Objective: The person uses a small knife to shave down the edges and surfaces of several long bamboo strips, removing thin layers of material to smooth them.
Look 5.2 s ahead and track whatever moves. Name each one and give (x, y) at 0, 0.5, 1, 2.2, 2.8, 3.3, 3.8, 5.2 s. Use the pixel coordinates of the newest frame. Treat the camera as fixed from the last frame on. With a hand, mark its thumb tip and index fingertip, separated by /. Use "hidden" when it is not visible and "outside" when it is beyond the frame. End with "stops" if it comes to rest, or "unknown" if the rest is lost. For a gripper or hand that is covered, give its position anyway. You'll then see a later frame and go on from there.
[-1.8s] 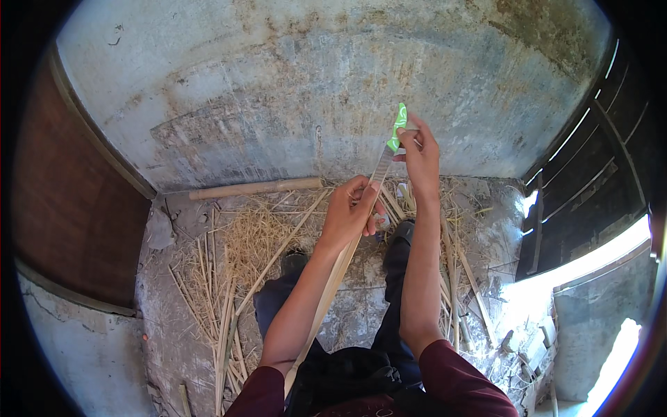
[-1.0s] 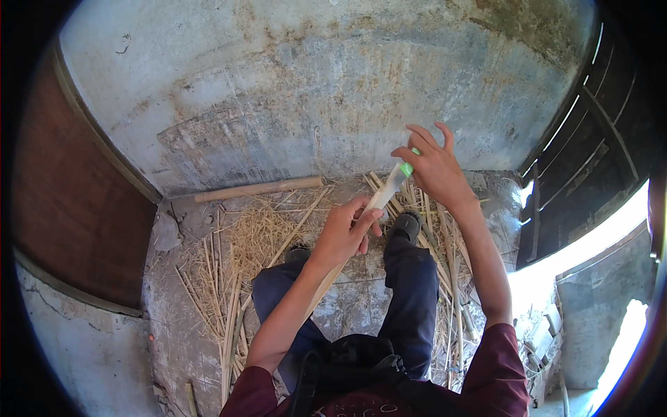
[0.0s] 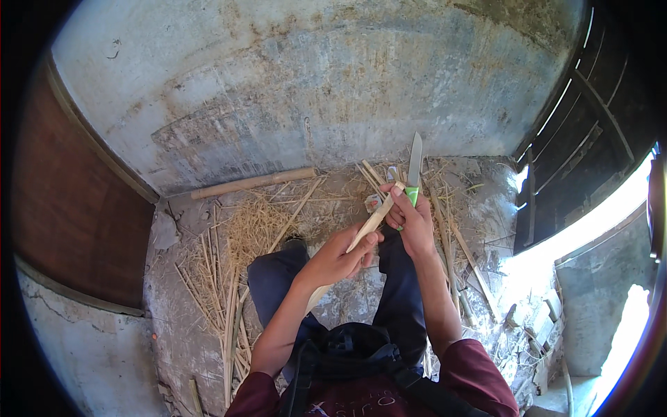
green-handled knife: (413, 183) (401, 219) (391, 196) (404, 185) (425, 171) (450, 168) (406, 223) (363, 261)
long bamboo strip: (328, 279) (350, 237) (352, 244) (343, 247) (350, 248) (359, 240) (339, 213) (358, 212)
left hand: (373, 234)/(378, 242) (369, 241)/(352, 239) (373, 268)/(350, 230) (312, 294)/(302, 257) (286, 333)/(280, 325) (285, 314)/(284, 321) (297, 281)/(299, 291) (331, 276)/(336, 275)
right hand: (396, 188)/(380, 188) (400, 229)/(387, 223) (371, 208)/(365, 206) (387, 183)/(373, 187) (415, 164)/(399, 167) (449, 150)/(434, 149) (401, 228)/(391, 226) (367, 263)/(367, 257)

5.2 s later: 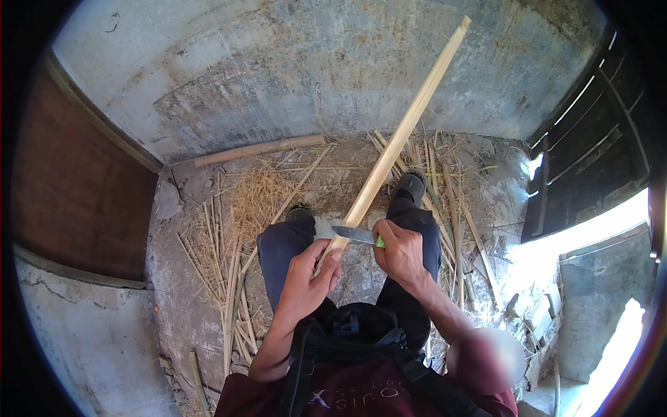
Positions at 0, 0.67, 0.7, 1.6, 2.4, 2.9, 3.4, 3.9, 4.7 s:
green-handled knife: (373, 239) (380, 237) (381, 236) (422, 167) (445, 165) (365, 232) (359, 244) (365, 242) (362, 248)
long bamboo strip: (372, 186) (367, 184) (367, 184) (384, 189) (394, 151) (410, 143) (411, 143) (405, 140) (402, 139)
left hand: (339, 254)/(344, 252) (335, 249)/(340, 252) (336, 249)/(340, 252) (307, 269)/(296, 239) (305, 272)/(307, 284) (331, 265)/(333, 279) (335, 268)/(336, 278) stops
right hand: (378, 240)/(379, 235) (391, 239)/(391, 233) (391, 239)/(392, 233) (401, 166)/(386, 173) (451, 159)/(447, 148) (369, 248)/(376, 240) (364, 256)/(366, 251) (367, 254)/(374, 251) (366, 259)/(374, 257)

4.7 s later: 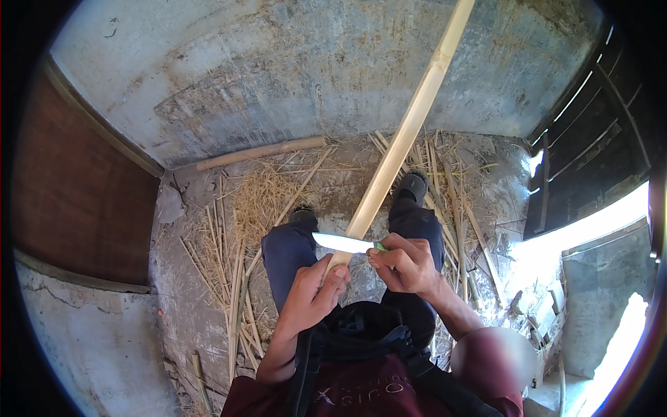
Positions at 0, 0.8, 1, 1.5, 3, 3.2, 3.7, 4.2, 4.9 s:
green-handled knife: (367, 247) (372, 237) (385, 215) (374, 222) (386, 193) (371, 208) (369, 200) (364, 200) (374, 176)
long bamboo strip: (404, 139) (400, 135) (400, 134) (398, 133) (393, 119) (387, 118) (386, 122) (380, 125) (367, 134)
left hand: (342, 267)/(346, 277) (336, 267)/(339, 279) (336, 270)/(338, 277) (334, 274)/(335, 280) (327, 273)/(328, 284) (324, 275)/(328, 282) (322, 276)/(324, 284) (319, 277)/(320, 284) (316, 277)/(317, 287)
right hand: (371, 258)/(379, 256) (376, 246)/(382, 246) (385, 229)/(393, 229) (378, 235)/(383, 233) (386, 210)/(388, 205) (377, 223)/(381, 221) (375, 214)/(380, 212) (367, 213)/(373, 212) (379, 189)/(382, 188)

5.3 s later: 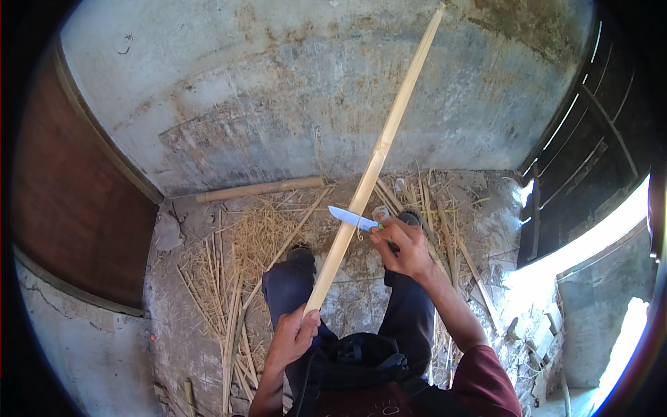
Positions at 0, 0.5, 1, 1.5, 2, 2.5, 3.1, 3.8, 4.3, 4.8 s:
green-handled knife: (372, 224) (381, 213) (391, 183) (420, 202) (410, 203) (412, 202) (370, 261) (363, 264) (369, 241) (400, 160)
long bamboo strip: (373, 170) (380, 168) (366, 173) (376, 165) (396, 169) (392, 167) (387, 165) (384, 163) (388, 156) (386, 164)
left hand: (314, 314)/(317, 322) (316, 314)/(318, 320) (311, 318)/(312, 329) (311, 308)/(313, 320) (323, 304)/(327, 315) (321, 303)/(325, 319) (346, 305)/(338, 298) (350, 297)/(337, 291) (339, 300)/(332, 297) (329, 311)/(324, 306)
right hand: (375, 237)/(380, 236) (386, 223)/(390, 221) (395, 196)/(399, 196) (399, 208)/(397, 195) (385, 207)/(383, 199) (391, 211)/(385, 197) (375, 261)/(371, 251) (367, 260)/(364, 250) (370, 239)/(365, 226) (401, 166)/(398, 162)

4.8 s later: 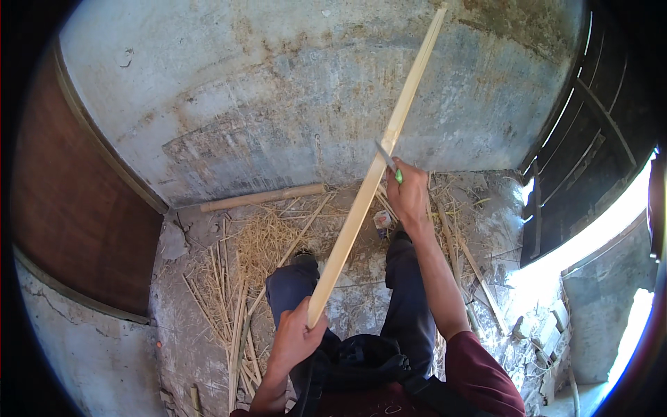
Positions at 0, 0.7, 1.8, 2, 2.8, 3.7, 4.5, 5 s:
green-handled knife: (392, 165) (412, 194) (412, 213) (411, 232) (353, 278) stops
long bamboo strip: (377, 169) (394, 171) (399, 165) (391, 157) (400, 159) (406, 159) (419, 158) (405, 158)
left hand: (328, 312)/(322, 308) (319, 304)/(303, 309) (328, 293)/(325, 297) (327, 286)/(322, 288) (347, 289)/(336, 278) (344, 286)/(338, 282) stops
right hand: (393, 170)/(390, 166) (392, 194)/(376, 184) (411, 225)/(418, 207) (411, 245)/(415, 225) (356, 285)/(362, 273) (358, 291)/(356, 283) stops

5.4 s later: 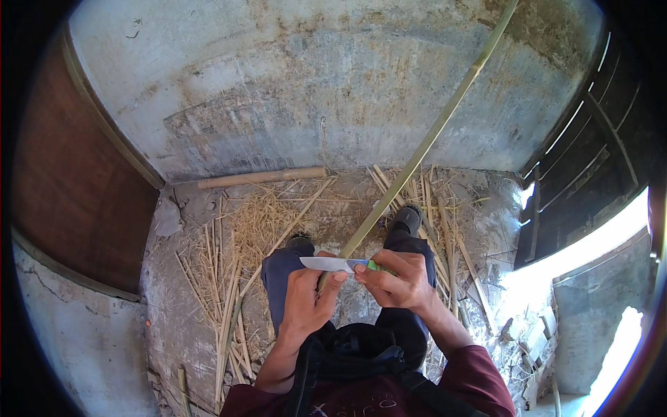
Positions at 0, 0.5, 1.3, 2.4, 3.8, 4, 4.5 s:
green-handled knife: (359, 265) (360, 264) (359, 265) (413, 208) (412, 174) (419, 159) (458, 143)
long bamboo strip: (425, 146) (423, 146) (425, 149) (423, 147) (394, 172) (390, 171) (373, 169)
left hand: (345, 271)/(342, 269) (345, 271)/(341, 270) (340, 268)/(336, 270) (355, 284)/(344, 280) (318, 291)/(309, 293) (319, 287)/(310, 288) (295, 301)/(288, 304)
right hand: (362, 274)/(359, 269) (362, 274)/(360, 268) (363, 272)/(362, 269) (414, 218)/(420, 219) (419, 182)/(422, 182) (424, 166)/(425, 165) (457, 149)/(459, 153)

